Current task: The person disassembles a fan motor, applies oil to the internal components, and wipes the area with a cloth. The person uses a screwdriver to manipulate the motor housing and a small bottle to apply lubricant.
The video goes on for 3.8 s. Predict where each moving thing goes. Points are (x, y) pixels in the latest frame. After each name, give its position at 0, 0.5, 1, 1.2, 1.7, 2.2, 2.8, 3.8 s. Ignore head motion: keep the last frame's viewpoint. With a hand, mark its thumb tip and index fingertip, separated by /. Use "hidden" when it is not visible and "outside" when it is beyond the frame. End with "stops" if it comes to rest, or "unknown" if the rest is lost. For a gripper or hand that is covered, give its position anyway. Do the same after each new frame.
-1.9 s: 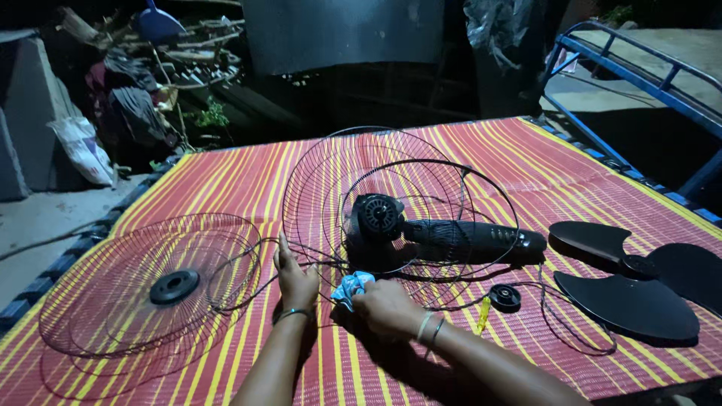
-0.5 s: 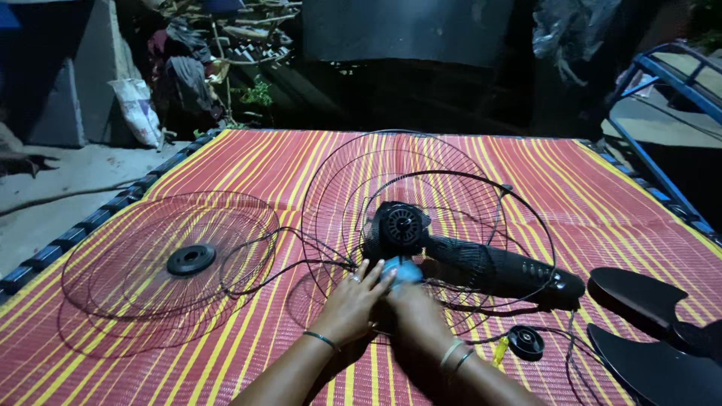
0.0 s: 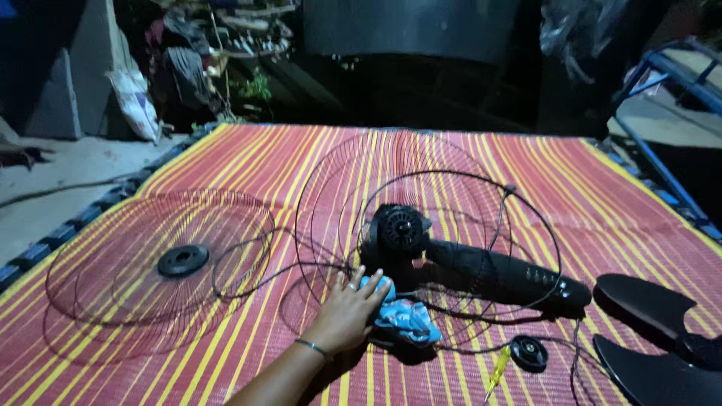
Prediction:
blue patterned cloth: (403, 317) (391, 305) (357, 287) (339, 207) (330, 264) (502, 261) (587, 307) (643, 345)
left hand: (371, 331)/(387, 281) (378, 331)/(389, 285) (325, 260)/(286, 235) (325, 251)/(288, 231) (333, 257)/(297, 233) (329, 267)/(296, 232) (333, 266)/(298, 235) (346, 265)/(311, 231)
right hand: (417, 297)/(416, 273) (385, 349)/(371, 316) (373, 313)/(363, 297) (364, 217)/(364, 202) (357, 310)/(338, 282) (533, 294)/(516, 266) (591, 306)/(599, 297) (540, 314)/(549, 309)

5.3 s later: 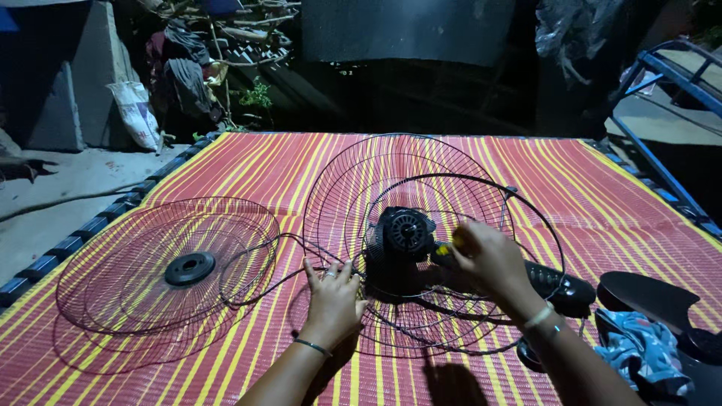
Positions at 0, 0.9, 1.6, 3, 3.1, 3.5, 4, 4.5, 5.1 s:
yellow-handled screwdriver: (448, 247) (436, 222) (441, 224) (436, 227) (437, 227) (433, 232) (421, 240) (424, 230) (453, 222)
left hand: (365, 303)/(354, 277) (360, 310)/(357, 286) (421, 278)/(396, 231) (417, 278)/(398, 229) (419, 277)/(399, 229) (411, 283)/(398, 230) (401, 272)/(400, 230) (417, 277)/(398, 230) (423, 276)/(396, 231)
right hand: (451, 247)/(460, 237) (435, 222)/(447, 209) (435, 224)/(449, 211) (435, 236)/(438, 211) (439, 240)/(438, 216) (439, 237)/(429, 220) (426, 242)/(421, 230) (432, 246)/(430, 216) (458, 211)/(461, 210)

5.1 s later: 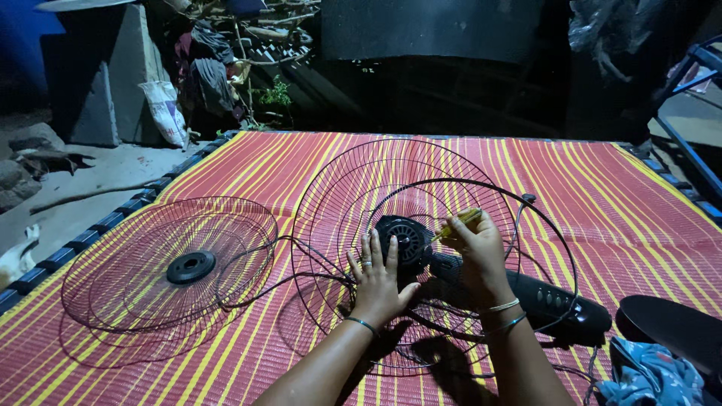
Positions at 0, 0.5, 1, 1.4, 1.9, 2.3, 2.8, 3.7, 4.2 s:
yellow-handled screwdriver: (456, 227) (442, 228) (445, 238) (446, 241) (442, 235) (425, 233) (447, 226) (420, 231) (420, 234)
left hand: (419, 284)/(390, 236) (404, 268)/(367, 230) (404, 270)/(371, 233) (405, 270)/(371, 232) (405, 267)/(371, 230) (405, 267)/(376, 226) (403, 266)/(387, 227) (401, 272)/(398, 235) (401, 272)/(398, 236)
right hand: (454, 218)/(459, 216) (432, 228)/(440, 224) (439, 231)/(445, 232) (443, 231)/(446, 232) (435, 229)/(444, 228) (414, 239)/(430, 216) (442, 223)/(463, 212) (417, 242)/(420, 217) (416, 242)/(422, 219)

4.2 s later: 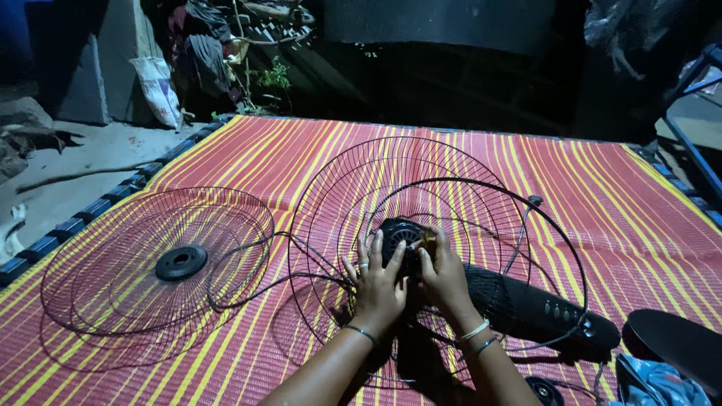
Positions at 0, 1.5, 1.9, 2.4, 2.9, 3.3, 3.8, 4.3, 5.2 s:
yellow-handled screwdriver: (426, 240) (431, 232) (411, 236) (424, 245) (423, 248) (422, 244) (416, 246) stops
left hand: (404, 278)/(403, 240) (403, 273)/(381, 233) (404, 272)/(381, 235) (401, 274)/(380, 235) (403, 276)/(383, 238) (402, 276)/(384, 238) (401, 280)/(383, 242) stops
right hand: (422, 248)/(429, 224) (441, 255)/(437, 224) (405, 269)/(413, 239) (420, 258)/(421, 234) (418, 263)/(422, 243) (419, 256)/(421, 237) (414, 264)/(419, 248) stops

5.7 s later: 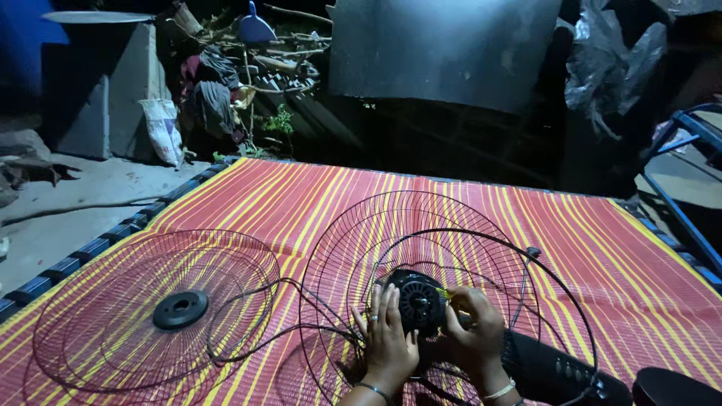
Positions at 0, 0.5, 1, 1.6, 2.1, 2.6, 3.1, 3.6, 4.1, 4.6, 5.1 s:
yellow-handled screwdriver: (447, 294) (434, 310) hidden hidden hidden (448, 303) (448, 308) (438, 296) (453, 308) (450, 309) (454, 302)
left hand: (414, 331)/(392, 289) (414, 333)/(394, 293) (406, 315)/(399, 291) (410, 318)/(399, 293) (414, 333)/(401, 291) stops
right hand: (448, 304)/(453, 290) (426, 332)/(432, 310) (410, 348)/(404, 327) (404, 342)/(400, 323) (438, 329)/(443, 303) (441, 310)/(451, 294) (438, 318)/(450, 296) (432, 319)/(440, 300) (446, 314)/(457, 303) (448, 307)/(453, 296) (446, 303)/(457, 292)

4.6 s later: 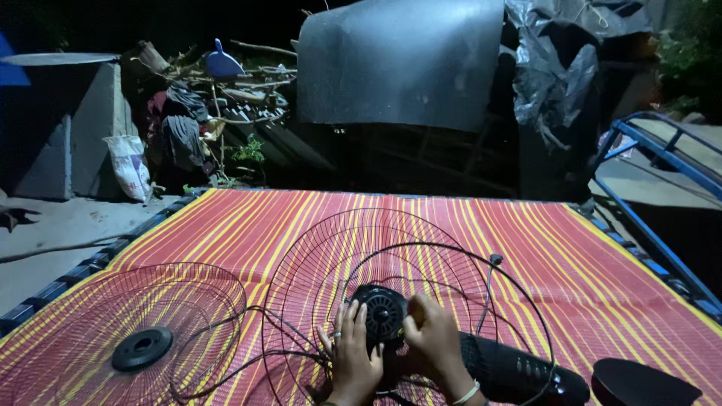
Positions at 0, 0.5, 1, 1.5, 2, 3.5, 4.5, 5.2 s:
yellow-handled screwdriver: (411, 316) (413, 308) (405, 314) (433, 304) (439, 308) (415, 303) (432, 307) (391, 314)
left hand: (378, 345)/(360, 302) (379, 344)/(361, 300) (379, 346)/(363, 302) (379, 344)/(363, 303) (380, 346)/(362, 306) (383, 346)/(363, 305) (386, 344)/(360, 302) (389, 332)/(393, 315)
right hand: (409, 314)/(413, 303) (405, 310)/(415, 298) (399, 320)/(408, 301) (426, 298)/(440, 283) (434, 303)/(444, 288) (413, 321)/(416, 298) (425, 305)/(432, 297) (395, 314)/(396, 294)

